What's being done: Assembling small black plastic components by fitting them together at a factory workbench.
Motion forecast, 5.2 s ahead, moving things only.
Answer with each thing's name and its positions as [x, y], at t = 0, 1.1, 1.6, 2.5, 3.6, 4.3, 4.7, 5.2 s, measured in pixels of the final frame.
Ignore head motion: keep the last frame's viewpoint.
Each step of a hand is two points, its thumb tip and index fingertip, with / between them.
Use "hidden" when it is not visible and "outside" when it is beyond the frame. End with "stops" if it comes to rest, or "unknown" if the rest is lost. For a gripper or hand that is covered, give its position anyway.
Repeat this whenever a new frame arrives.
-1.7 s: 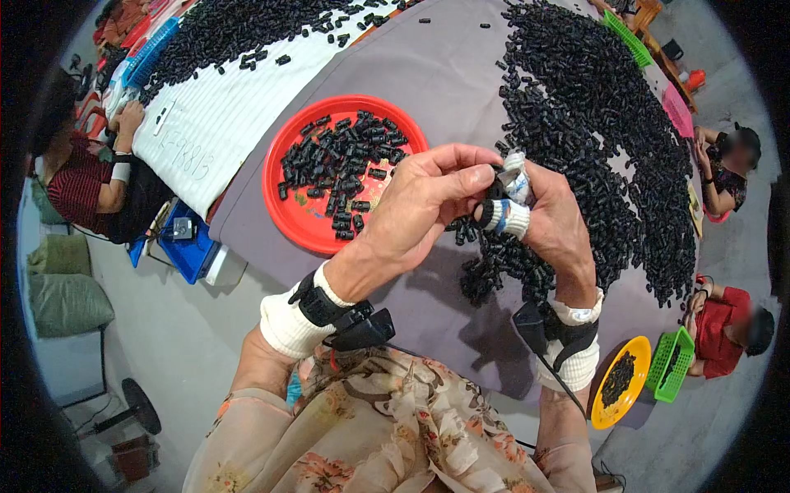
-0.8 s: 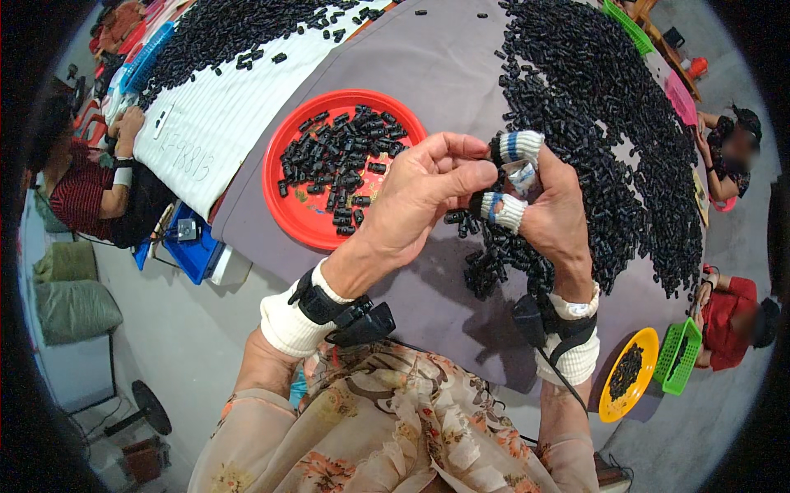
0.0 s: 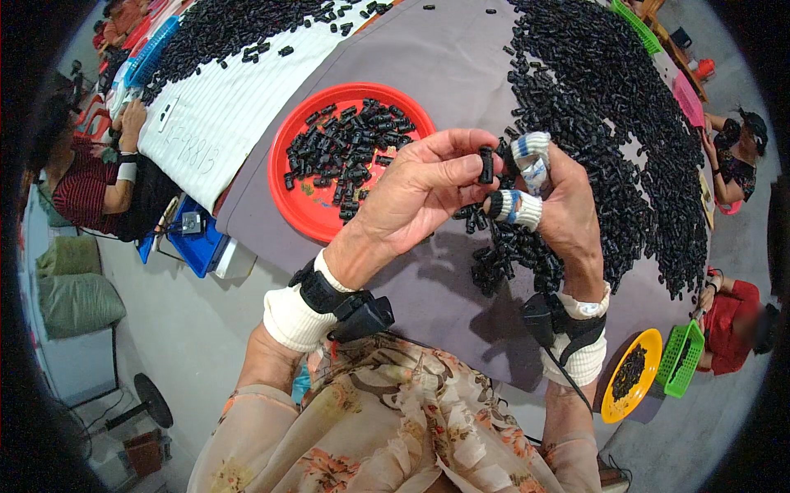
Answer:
small tape-wrapped trimming blade: [535, 174] [509, 176] [506, 181] [511, 180] [522, 180] [513, 176] stops
left hand: [470, 156]/[487, 139] [471, 162]/[489, 145] [474, 169]/[491, 156] [475, 166]/[494, 153] [483, 177]/[493, 163] [476, 161]/[491, 151] [478, 165]/[495, 154] [476, 170]/[493, 157]
right hand: [486, 202]/[510, 165] [473, 202]/[497, 184] [470, 203]/[488, 187] [473, 205]/[497, 188] stops

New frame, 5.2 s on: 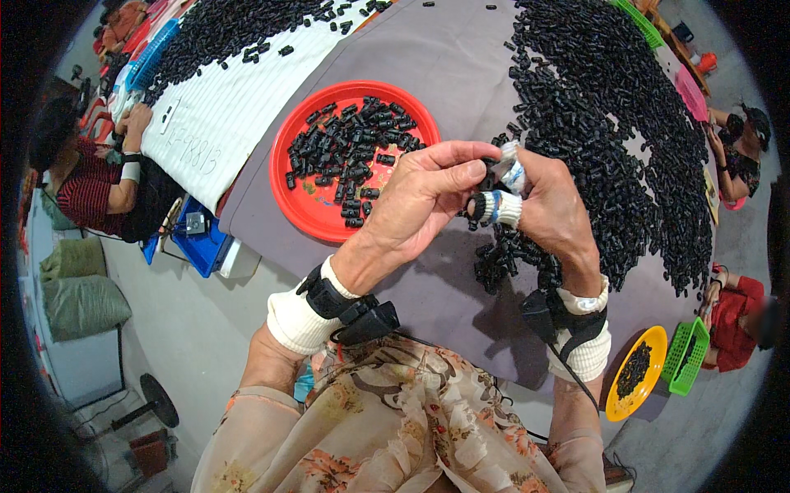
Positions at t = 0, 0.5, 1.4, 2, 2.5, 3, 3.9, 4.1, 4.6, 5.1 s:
small tape-wrapped trimming blade: [512, 176] [510, 177] [583, 179] [580, 224] [563, 232] [548, 183] [543, 172] [543, 172] [537, 172] [531, 176]
small black plastic component: hidden hidden hidden hidden [483, 248] [506, 176] [509, 162] [503, 170] stops
left hand: [476, 166]/[492, 152] [479, 166]/[495, 153] [353, 138]/[356, 125] [480, 251]/[482, 239] [478, 249]/[489, 236] [488, 161]/[508, 152] [498, 174]/[502, 139] [491, 163]/[502, 137] [485, 154]/[498, 141] [490, 162]/[496, 149]
right hand: [477, 198]/[499, 183] [472, 195]/[487, 178] [547, 179]/[556, 187] [554, 225]/[558, 229] [540, 238]/[544, 235] [503, 209]/[522, 188] [497, 194]/[512, 146] [496, 193]/[514, 143] [496, 192]/[507, 147] [496, 193]/[506, 152]

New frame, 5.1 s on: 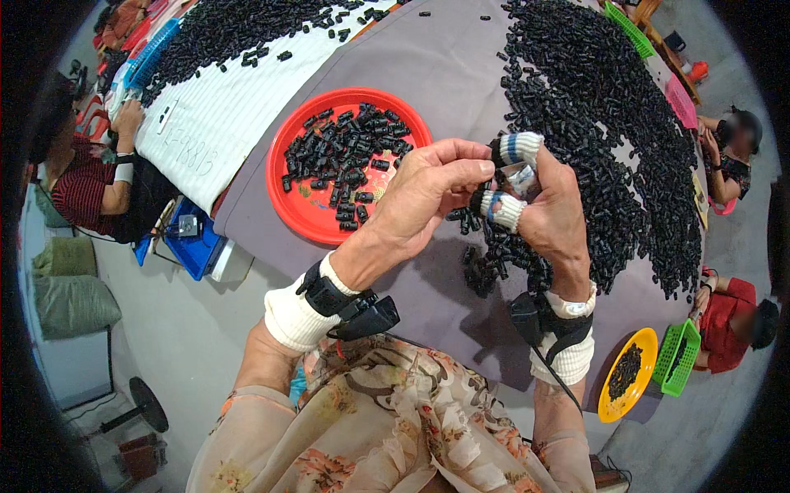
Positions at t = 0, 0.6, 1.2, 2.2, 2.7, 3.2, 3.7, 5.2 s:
small tape-wrapped trimming blade: [521, 180] [517, 176] [508, 176] [503, 186] [508, 180] [505, 184] [516, 178] [502, 181]
right hand: [487, 197]/[497, 158] [477, 200]/[502, 177] [474, 202]/[501, 186] [467, 206]/[488, 190] [471, 210]/[493, 191] [469, 210]/[489, 189] [478, 202]/[501, 189] [473, 206]/[492, 189]

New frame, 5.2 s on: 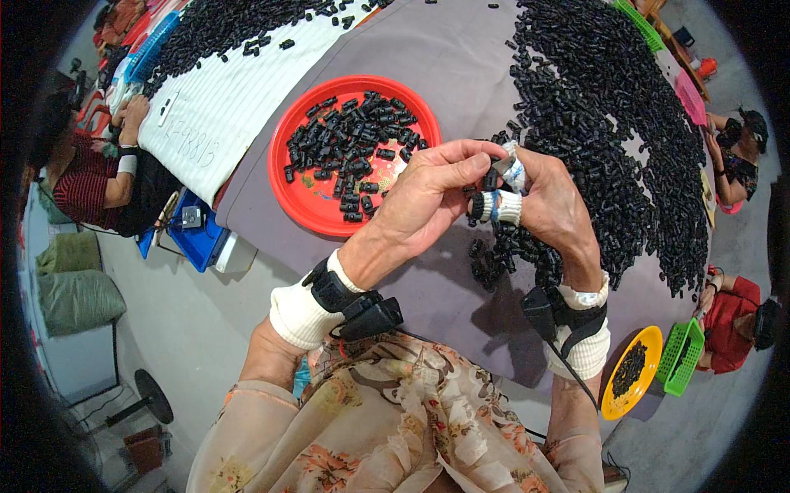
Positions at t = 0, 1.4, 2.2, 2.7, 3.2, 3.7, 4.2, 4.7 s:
small tape-wrapped trimming blade: [512, 174] [445, 235] [431, 258] [418, 251] [408, 257] [482, 235] [544, 221] [559, 187]
left hand: [480, 153]/[502, 154] [480, 114]/[488, 112] [450, 85]/[457, 85] [458, 112]/[459, 106] [460, 107]/[468, 105] [459, 145]/[465, 143] [476, 251]/[471, 235] [487, 162]/[502, 158]
right hand: [482, 199]/[501, 182] [419, 258]/[431, 236] [390, 276]/[407, 227] [378, 265]/[398, 230] [373, 274]/[388, 228] [450, 247]/[459, 222] [521, 228]/[521, 219] [521, 203]/[528, 184]

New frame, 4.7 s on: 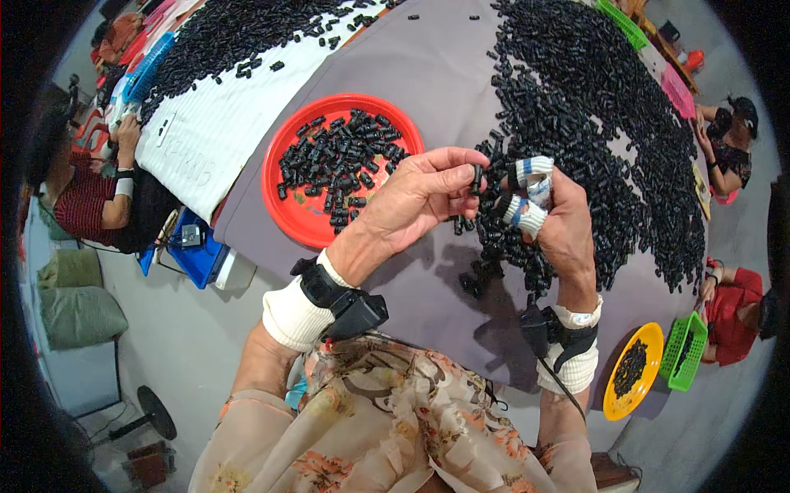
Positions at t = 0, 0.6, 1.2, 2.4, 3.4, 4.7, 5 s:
small tape-wrapped trimming blade: [538, 189] [527, 155] [521, 166] [538, 171] [530, 173] [511, 185] [524, 176]
small black plastic component: [476, 179] [481, 153] [475, 161] [471, 168] [471, 173] [473, 185] [468, 177]
left hand: [465, 170]/[481, 165] [462, 148]/[487, 145] [456, 150]/[478, 146] [451, 150]/[477, 153] [450, 156]/[476, 155] [460, 173]/[476, 162] [453, 169]/[473, 158]
right hand: [501, 208]/[507, 188] [482, 177]/[487, 144] [476, 179]/[483, 153] [495, 186]/[501, 169] [474, 200]/[500, 167] [475, 203]/[482, 160] [474, 196]/[497, 161]

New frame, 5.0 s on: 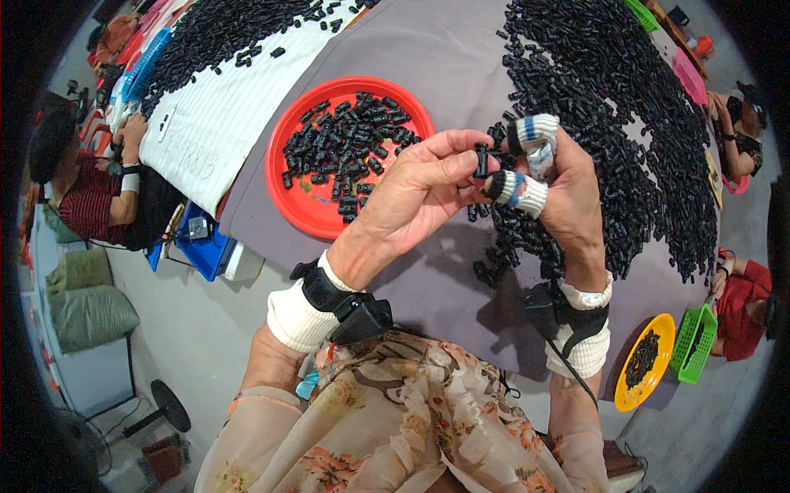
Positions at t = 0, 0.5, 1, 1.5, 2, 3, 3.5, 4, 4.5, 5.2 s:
small tape-wrapped trimming blade: [541, 160] [513, 163] [507, 167] [512, 173] [510, 167] [507, 170] [520, 162] [523, 172] [515, 178] [537, 171]
small black plastic component: [481, 161] [483, 163] [483, 166] [487, 162] [487, 169] [486, 169] [461, 156] [484, 171] [488, 176] hidden
left hand: [466, 154]/[486, 141] [469, 155]/[489, 140] [469, 154]/[492, 142] [474, 149]/[493, 141] [471, 153]/[492, 144] [473, 152]/[490, 145] [449, 145]/[468, 133] [469, 161]/[476, 150] [479, 172]/[479, 158] [467, 160]/[472, 146]
right hand: [488, 182]/[512, 144] [476, 193]/[502, 170] [470, 198]/[500, 174] [474, 192]/[499, 177] [472, 198]/[503, 176] [468, 199]/[502, 179] [476, 189]/[498, 170] [481, 194]/[492, 148] [476, 198]/[483, 158] [494, 189]/[508, 155]

